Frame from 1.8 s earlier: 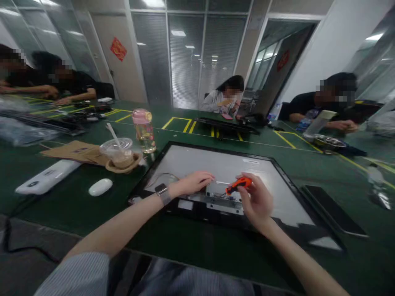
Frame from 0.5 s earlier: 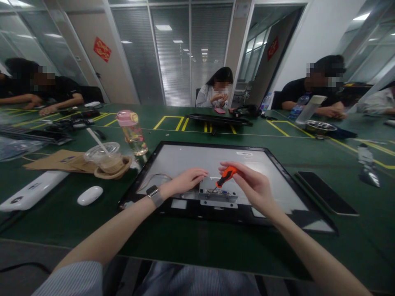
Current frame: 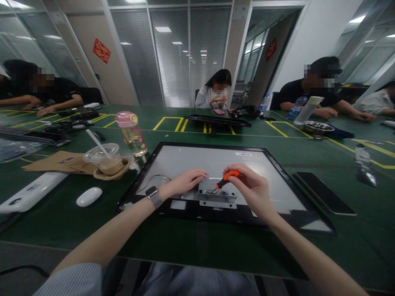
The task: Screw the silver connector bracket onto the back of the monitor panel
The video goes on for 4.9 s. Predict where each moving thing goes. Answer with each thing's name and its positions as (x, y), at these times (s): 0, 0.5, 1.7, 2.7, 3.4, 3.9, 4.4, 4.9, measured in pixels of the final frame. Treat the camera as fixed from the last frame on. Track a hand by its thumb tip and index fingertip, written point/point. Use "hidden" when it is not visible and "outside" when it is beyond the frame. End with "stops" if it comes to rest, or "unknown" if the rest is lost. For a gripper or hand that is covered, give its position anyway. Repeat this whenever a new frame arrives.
right hand: (229, 177)/(226, 170) (229, 177)/(227, 171) (233, 174)/(227, 162) (231, 176)/(229, 167) (237, 174)/(228, 164) (233, 175)/(228, 170) (236, 173)/(228, 164) (234, 177)/(225, 169)

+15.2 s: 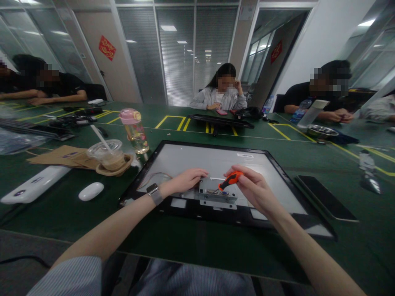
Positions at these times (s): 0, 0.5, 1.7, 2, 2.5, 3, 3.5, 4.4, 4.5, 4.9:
right hand: (239, 176)/(232, 170) (239, 174)/(231, 168) (240, 174)/(231, 172) (235, 179)/(229, 170) (237, 176)/(230, 165) (235, 176)/(229, 166) (235, 177)/(230, 166) (236, 177)/(229, 167) (239, 177)/(230, 162) (235, 178)/(230, 161)

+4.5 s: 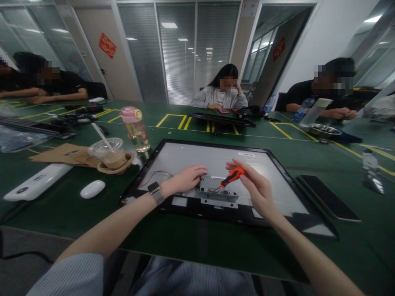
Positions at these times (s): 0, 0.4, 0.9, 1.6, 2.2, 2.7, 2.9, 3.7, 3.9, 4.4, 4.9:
orange and black screwdriver: (229, 178) (227, 177) (228, 179) (229, 182) (229, 177) (228, 177) (229, 177) (232, 176) (233, 177) (235, 178) (254, 171)
right hand: (241, 176)/(232, 161) (236, 177)/(231, 160) (234, 180)/(231, 169) (236, 179)/(232, 176) (239, 173)/(234, 158) (235, 175)/(233, 162) (236, 178)/(231, 166) (240, 177)/(237, 165) (242, 178)/(239, 164) (242, 178)/(241, 165) (260, 169)/(262, 159)

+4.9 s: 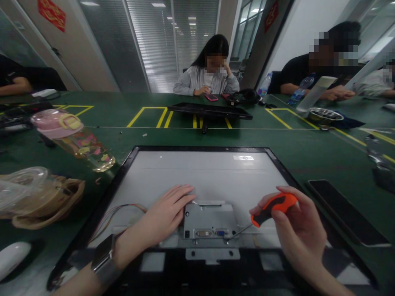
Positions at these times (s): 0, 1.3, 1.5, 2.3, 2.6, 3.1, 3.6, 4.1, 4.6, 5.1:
orange and black screwdriver: (265, 213) (264, 227) (259, 226) (261, 228) (260, 226) (260, 219) (261, 221) (262, 224) stops
left hand: (180, 207)/(197, 199) (182, 206)/(197, 198) (182, 207)/(197, 199) (182, 207)/(197, 198) (183, 207)/(197, 199) (182, 207)/(191, 193) stops
right hand: (274, 207)/(278, 191) (272, 229)/(277, 209) (276, 229)/(266, 212) (291, 226)/(280, 225) (292, 220)/(282, 221) (284, 213)/(280, 206) (277, 214)/(275, 205) (278, 221)/(279, 210) (284, 218)/(278, 212) (286, 219)/(277, 209)

